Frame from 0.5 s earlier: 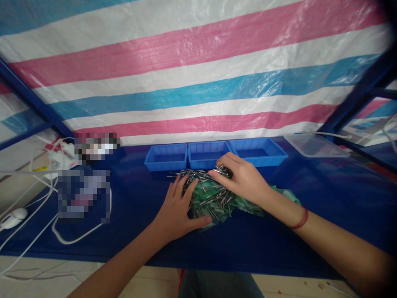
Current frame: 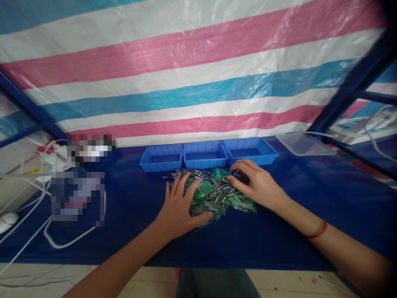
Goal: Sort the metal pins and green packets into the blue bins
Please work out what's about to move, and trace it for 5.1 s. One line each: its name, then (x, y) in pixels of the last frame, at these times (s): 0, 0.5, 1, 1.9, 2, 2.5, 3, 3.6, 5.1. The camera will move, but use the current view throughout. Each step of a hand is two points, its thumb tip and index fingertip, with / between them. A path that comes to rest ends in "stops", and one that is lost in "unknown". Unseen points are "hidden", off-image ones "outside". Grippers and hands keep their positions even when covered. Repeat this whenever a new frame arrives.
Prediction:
green packet of pins: hidden hidden hidden (194, 186) (194, 186) (194, 186) (195, 180) (209, 166) (210, 164)
left hand: (210, 216)/(200, 181) (214, 204)/(211, 184) (217, 183)/(217, 169) (184, 159)/(194, 159) (183, 158)/(192, 159) (187, 159)/(194, 159) (191, 161)/(197, 162) (203, 166)/(204, 167) (196, 163)/(197, 156)
right hand: (231, 178)/(230, 171) (251, 205)/(256, 178) (233, 213)/(226, 193) (178, 242)/(175, 222) (171, 274)/(168, 257) (200, 193)/(199, 194) (200, 180)/(199, 181) (213, 165)/(214, 169) (219, 161)/(218, 155)

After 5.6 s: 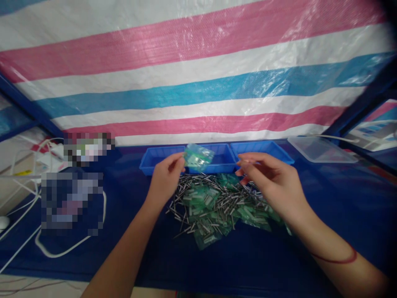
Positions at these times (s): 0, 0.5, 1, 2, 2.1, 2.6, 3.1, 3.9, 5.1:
green packet of pins: (198, 156) (165, 161) (165, 161) (165, 161) (165, 161) (165, 161) (165, 161) (165, 161) hidden
green packet of pins: (298, 226) (298, 226) (305, 212) (226, 171) (227, 170) (228, 165) (228, 167) (174, 145) (181, 161)
green packet of pins: (200, 197) (200, 197) (200, 197) (200, 197) (200, 197) (200, 197) (200, 197) (200, 197) (202, 188)
left hand: (183, 159)/(185, 155) (160, 158)/(159, 156) (194, 169)/(196, 165) (213, 176)/(211, 183) (213, 175)/(211, 183) (213, 172)/(211, 171) (214, 177)/(211, 171) (168, 151)/(162, 143) (204, 178)/(208, 174)
right hand: (241, 165)/(238, 161) (295, 203)/(290, 194) (301, 212)/(302, 193) (234, 175)/(236, 178) (237, 173)/(238, 178) (241, 167)/(234, 167) (237, 174)/(235, 166) (246, 165)/(242, 160) (232, 186)/(228, 190)

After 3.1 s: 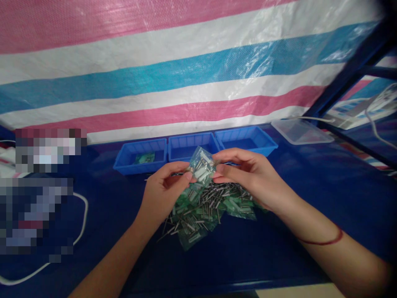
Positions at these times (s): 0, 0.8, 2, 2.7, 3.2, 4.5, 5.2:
green packet of pins: (202, 166) (146, 141) (144, 162) (144, 162) (144, 162) (144, 162) hidden
green packet of pins: (184, 194) (184, 194) (183, 187) (188, 170) (195, 168) (201, 168) (143, 152)
left hand: (193, 175)/(190, 168) (138, 148)/(133, 139) (180, 177)/(186, 172) (173, 166)/(178, 159) (181, 169)/(184, 173) (191, 181)/(191, 171) (135, 153)/(133, 148)
right hand: (217, 171)/(214, 161) (226, 159)/(222, 153) (214, 182)/(209, 187) (203, 186)/(203, 185) (210, 173)/(210, 176) (211, 175)/(208, 159) (228, 156)/(220, 152)

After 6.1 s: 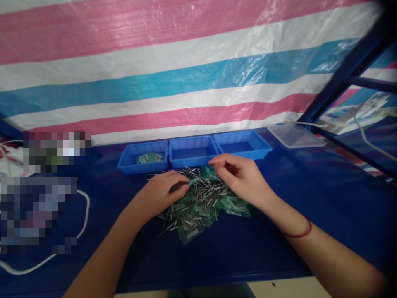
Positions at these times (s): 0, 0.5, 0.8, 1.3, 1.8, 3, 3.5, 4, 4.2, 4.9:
green packet of pins: (186, 188) (189, 170) (191, 170) (195, 168) (196, 167) (146, 152) (145, 160) stops
green packet of pins: (209, 173) (209, 173) (209, 173) (209, 173) (209, 173) (209, 173) (210, 174) (207, 169) (204, 171) (200, 168)
left hand: (188, 187)/(190, 186) (181, 167)/(182, 169) (183, 169)/(184, 169) (186, 172)/(187, 169) (185, 169)/(187, 169) (138, 153)/(136, 146) (149, 155)/(148, 149) (179, 169)/(182, 165) (186, 173)/(186, 165) (190, 174)/(191, 182)
right hand: (216, 168)/(209, 167) (206, 177)/(204, 176) (206, 172)/(205, 172) (208, 168)/(206, 168) (209, 166)/(208, 166) (217, 160)/(216, 153) (216, 180)/(214, 174) (214, 167)/(210, 167) (213, 164)/(213, 161) (212, 163)/(212, 165)

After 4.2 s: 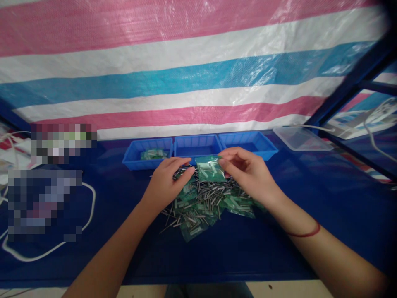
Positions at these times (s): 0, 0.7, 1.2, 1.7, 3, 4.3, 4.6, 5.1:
green packet of pins: (210, 169) (206, 165) (203, 163) (204, 164) hidden (149, 154) stops
green packet of pins: hidden hidden hidden hidden hidden (199, 179) (203, 169) (203, 167)
left hand: (192, 170)/(192, 162) (196, 171)/(196, 179) (191, 166)/(191, 164) (191, 168)/(191, 162) (169, 162)/(170, 159) (192, 173)/(193, 172) (196, 179)/(191, 190) (191, 170)/(187, 181)
right hand: (220, 162)/(220, 160) (220, 161)/(219, 164) (220, 160)/(218, 162) (218, 166)/(218, 160) (222, 183)/(215, 185) (211, 176)/(207, 177) (216, 165)/(215, 167) (217, 165)/(221, 174)

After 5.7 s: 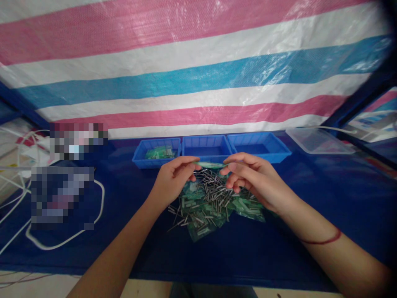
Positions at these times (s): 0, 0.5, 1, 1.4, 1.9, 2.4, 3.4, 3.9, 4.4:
green packet of pins: (212, 166) (214, 165) (171, 139) (143, 133) (161, 153) stops
green packet of pins: (193, 190) (193, 190) (193, 190) (193, 190) (193, 190) (190, 194) (207, 175) (206, 170) (211, 165)
left hand: (194, 165)/(199, 162) (199, 170)/(200, 164) (158, 144)/(157, 137) (131, 139)/(130, 134) (166, 153)/(166, 153) (193, 209)/(195, 193) (199, 172)/(199, 170) (194, 166)/(193, 170) (198, 169)/(198, 169)
right hand: (228, 166)/(225, 165) (227, 170)/(228, 161) (237, 158)/(233, 155) (238, 160)/(234, 158) (239, 165)/(233, 166) (222, 199)/(221, 199) (215, 181)/(222, 189) (217, 176)/(222, 180) (229, 163)/(227, 165)

